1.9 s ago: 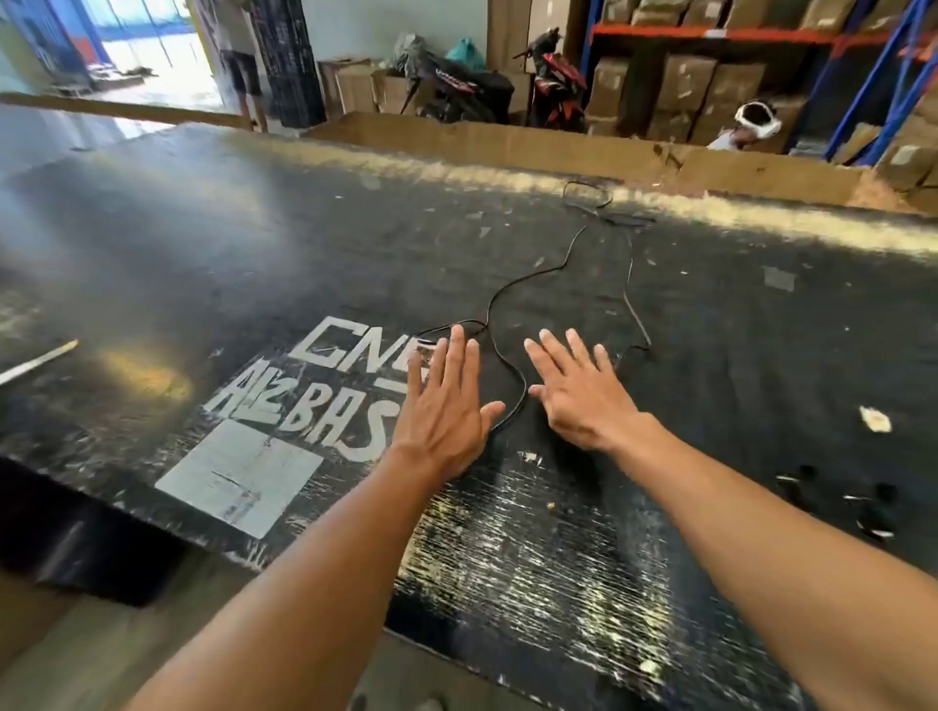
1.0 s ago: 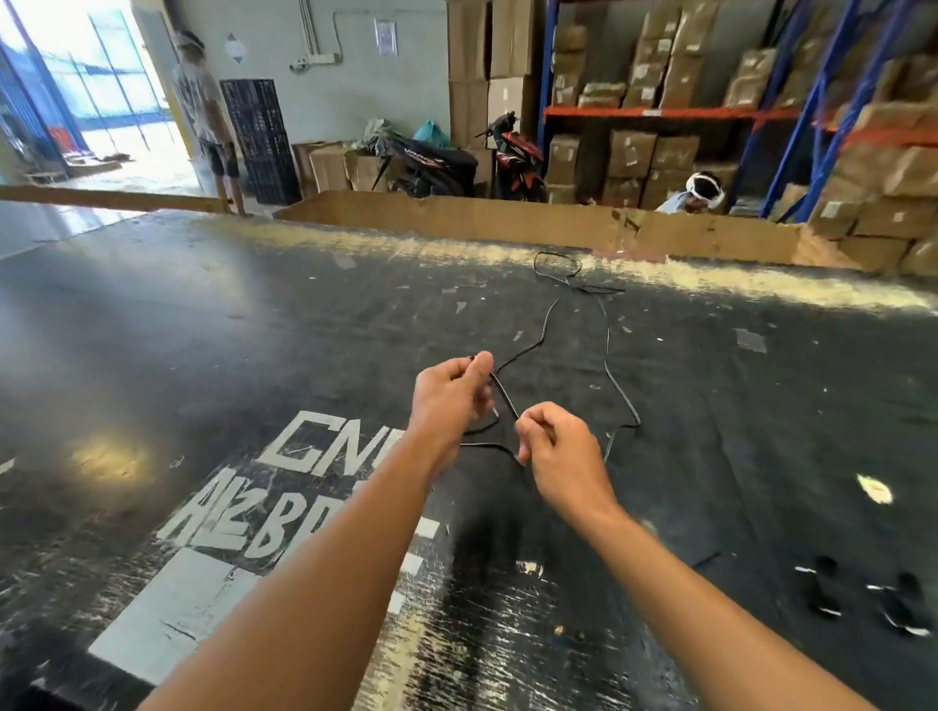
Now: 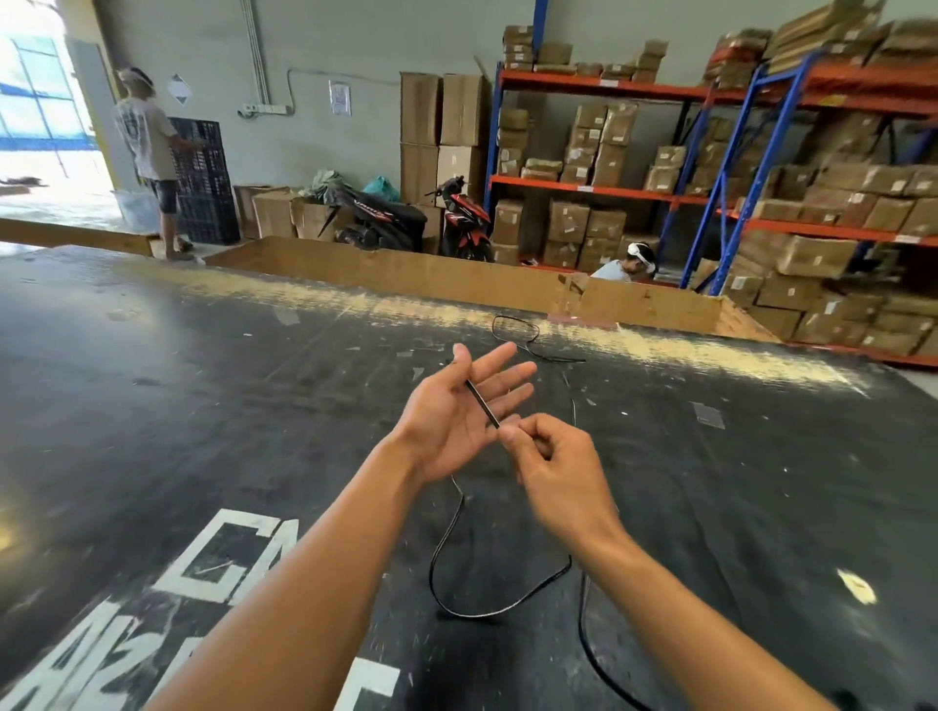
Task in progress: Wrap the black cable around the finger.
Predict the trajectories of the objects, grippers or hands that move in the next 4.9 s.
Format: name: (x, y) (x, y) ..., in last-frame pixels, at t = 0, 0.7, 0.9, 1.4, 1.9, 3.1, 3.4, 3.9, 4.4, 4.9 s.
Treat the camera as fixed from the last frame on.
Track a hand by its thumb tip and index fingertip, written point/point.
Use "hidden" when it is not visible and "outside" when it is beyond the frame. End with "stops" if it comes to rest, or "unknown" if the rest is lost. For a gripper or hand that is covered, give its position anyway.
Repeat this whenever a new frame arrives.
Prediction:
black cable: (485, 408) (451, 461) (464, 538) (445, 412) (466, 430) (484, 411) (503, 501) (494, 504) (446, 381) (479, 407)
left hand: (456, 347)/(507, 354) (450, 361)/(537, 381) (491, 455)/(561, 506) (393, 364)/(436, 355) (421, 323)/(482, 310) (441, 330)/(500, 327) (489, 399)/(566, 408) (478, 409)/(538, 428) (404, 312)/(466, 316) (446, 308)/(528, 310)
right hand: (504, 426)/(503, 453) (538, 469)/(535, 488) (556, 435)/(558, 437) (510, 492)/(503, 522) (474, 591)/(465, 615) (485, 602)/(480, 642) (549, 479)/(541, 495) (548, 362)/(553, 382) (494, 535)/(485, 574) (492, 492)/(488, 517)

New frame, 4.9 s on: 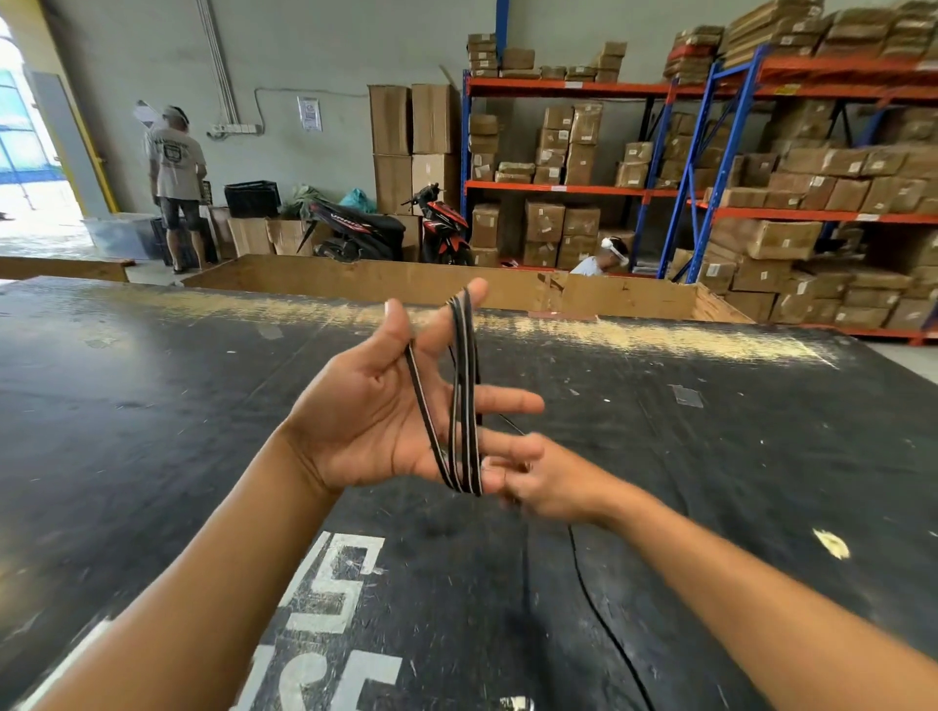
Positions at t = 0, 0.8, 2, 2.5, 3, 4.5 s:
black cable: (460, 399) (465, 464) (465, 300) (483, 437) (450, 378) (447, 283)
left hand: (417, 303)/(496, 300) (447, 382)/(497, 398) (420, 214)/(489, 211) (477, 336)/(544, 361) (440, 301)/(478, 337) (405, 199)/(460, 199)
right hand: (478, 478)/(475, 502) (480, 346)/(515, 342) (467, 457)/(472, 515) (528, 344)/(532, 366) (495, 339)/(506, 363) (490, 580)/(508, 573)

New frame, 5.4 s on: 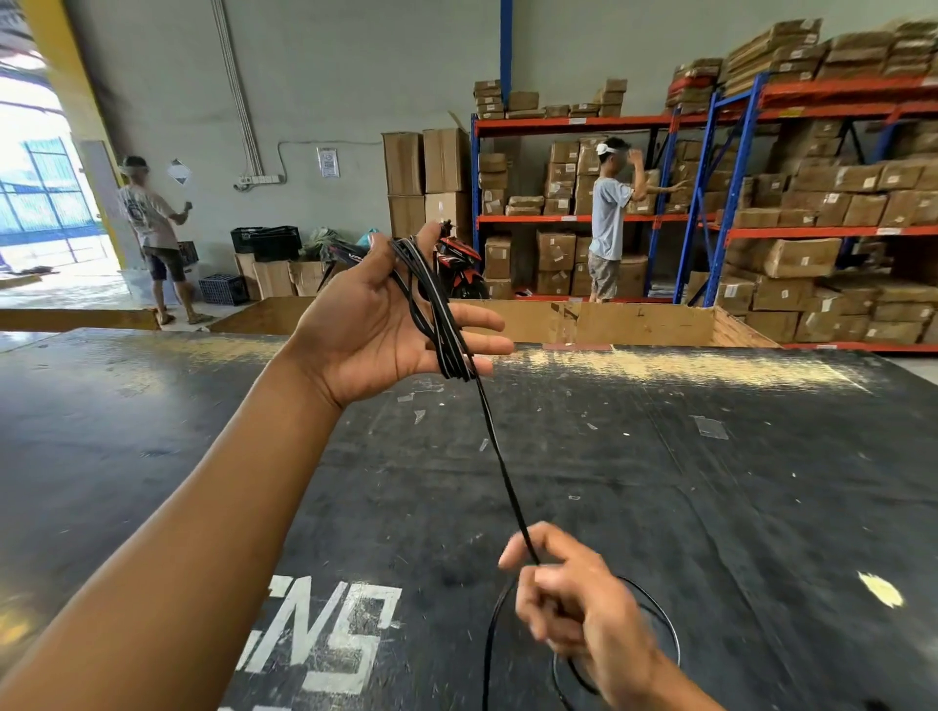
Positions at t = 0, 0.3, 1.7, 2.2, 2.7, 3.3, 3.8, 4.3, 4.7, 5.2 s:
black cable: (440, 315) (443, 319) (399, 382) (416, 339) (466, 449) (472, 489) (440, 453) (418, 389) (432, 380) (441, 457)
left hand: (391, 235)/(449, 228) (412, 231)/(483, 221) (370, 318)/(415, 343) (380, 266)/(433, 254) (462, 347)/(526, 357) (479, 394)/(527, 405) (433, 372)/(471, 375) (391, 321)/(431, 316) (402, 293)/(466, 286) (438, 356)/(499, 362)
right hand: (532, 578)/(508, 574) (503, 542)/(493, 569) (489, 446)/(480, 490) (452, 509)/(459, 574) (496, 420)/(505, 432) (513, 353)/(524, 368) (482, 346)/(495, 375) (455, 501)/(442, 543) (483, 522)/(480, 552) (514, 417)/(524, 432)

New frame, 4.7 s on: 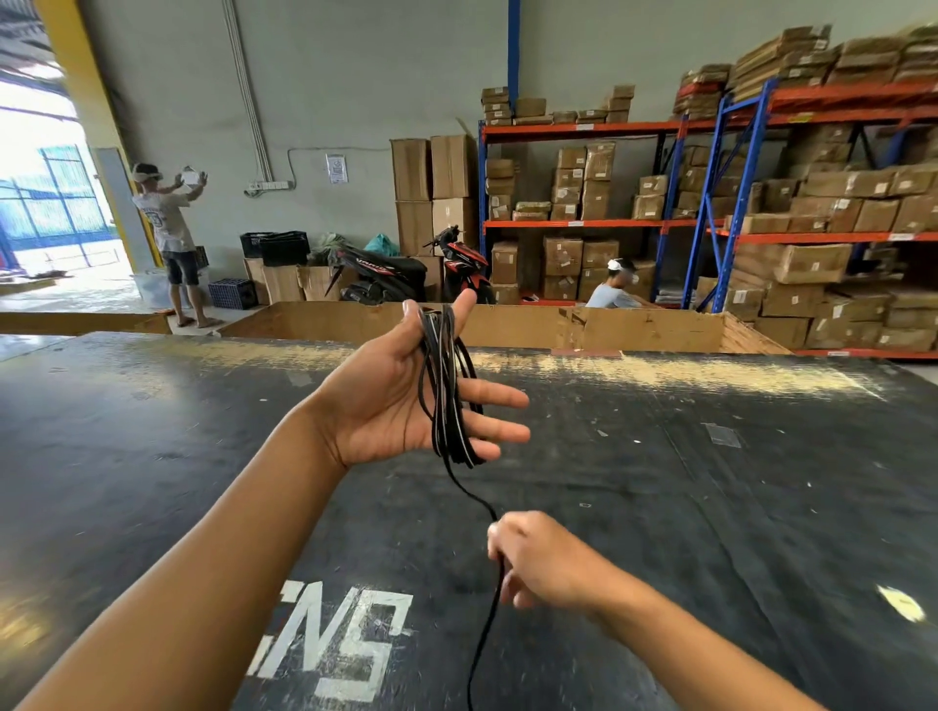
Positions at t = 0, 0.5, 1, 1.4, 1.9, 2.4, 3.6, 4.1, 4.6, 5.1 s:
black cable: (447, 387) (455, 464) (488, 492) (472, 431) (466, 388) (472, 412) (481, 437) (480, 440) (495, 447) (503, 448)
left hand: (418, 301)/(481, 294) (455, 364)/(514, 370) (502, 407)/(530, 419) (462, 360)/(488, 381) (444, 317)/(485, 318) (461, 322)/(512, 326) (479, 340)/(553, 344) (479, 339)/(556, 347) (498, 342)/(583, 354) (483, 344)/(574, 375)
right hand: (496, 530)/(494, 560) (527, 424)/(537, 439) (535, 337)/(549, 344) (518, 445)/(539, 468) (487, 535)/(473, 559) (531, 444)/(522, 465) (506, 396)/(487, 404) (515, 411)/(487, 413) (525, 414)/(493, 416) (516, 414)/(498, 422)

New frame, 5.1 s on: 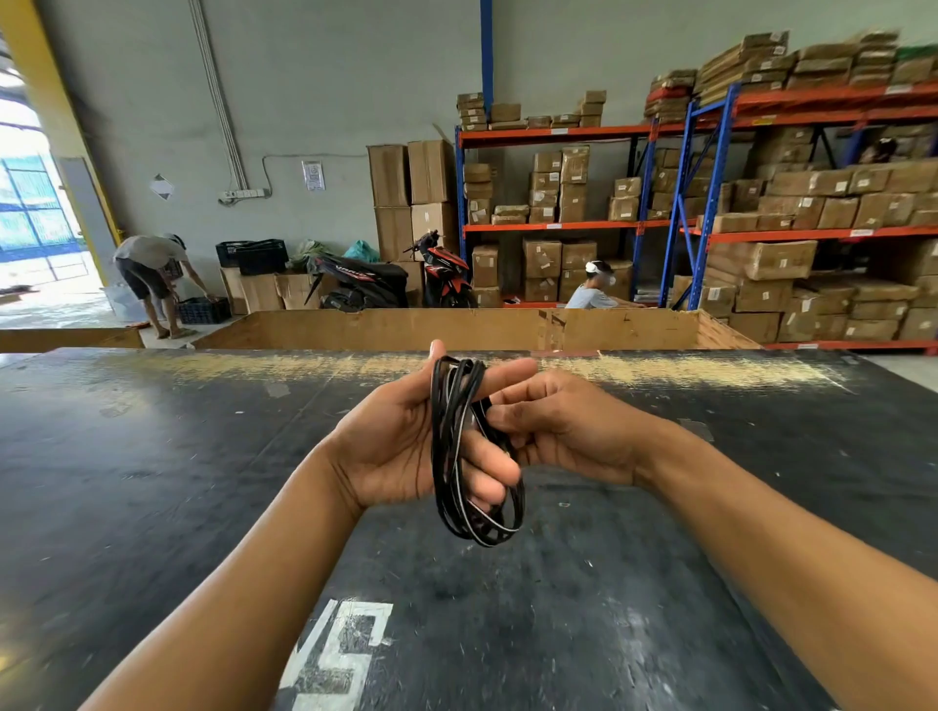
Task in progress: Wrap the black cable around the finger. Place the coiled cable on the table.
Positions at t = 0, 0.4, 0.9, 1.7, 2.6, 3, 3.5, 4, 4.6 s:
black cable: (472, 452) (493, 489) (552, 579) (607, 634) (636, 657) (617, 695) (635, 674) (715, 643) (772, 655)
left hand: (448, 349)/(539, 377) (464, 384)/(515, 447) (537, 496)/(536, 522) (585, 556)/(613, 573) (656, 572)/(658, 540) (646, 612)/(652, 546) (664, 586)/(671, 534) (692, 573)/(714, 590) (749, 574)/(771, 584)
right hand: (484, 418)/(468, 426) (521, 472)/(523, 480) (590, 583)/(600, 590) (646, 650)/(662, 664) (709, 606)/(702, 543) (688, 649)/(665, 589) (692, 639)/(678, 604) (760, 618)/(751, 611) (815, 621)/(807, 623)

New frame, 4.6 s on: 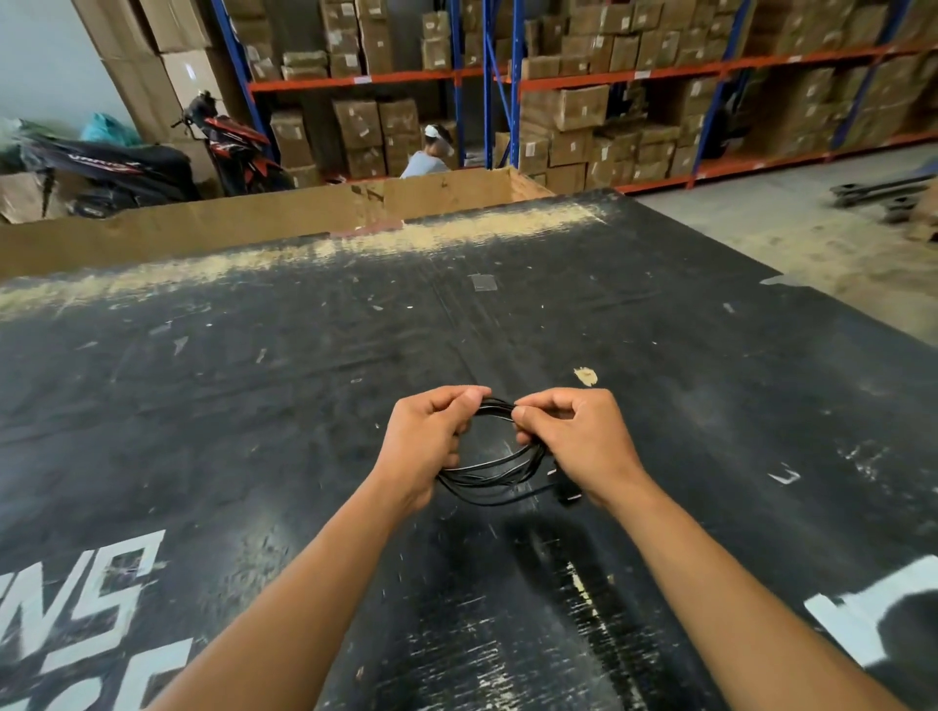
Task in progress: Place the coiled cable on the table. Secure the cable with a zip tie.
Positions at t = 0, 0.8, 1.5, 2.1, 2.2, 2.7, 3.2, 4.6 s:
black cable: (491, 450) (496, 432) (473, 437) (470, 431) (477, 428) (486, 429) (493, 431) (510, 430)
black cable tie strap: (566, 488) (566, 488) (562, 474) (529, 411) (524, 426) (509, 410) (511, 404) (529, 373)
left hand: (476, 394)/(492, 397) (480, 383)/(490, 379) (460, 384)/(464, 386) (455, 379)/(459, 382) (462, 375)/(466, 378) (475, 370)/(481, 374) (482, 359)/(489, 383) (507, 376)/(507, 379)
right hand: (520, 415)/(512, 419) (522, 396)/(512, 394) (567, 467)/(586, 473) (527, 420)/(527, 413) (505, 433)/(505, 424) (516, 405)/(509, 399) (519, 391)/(519, 391) (530, 376)/(522, 374)

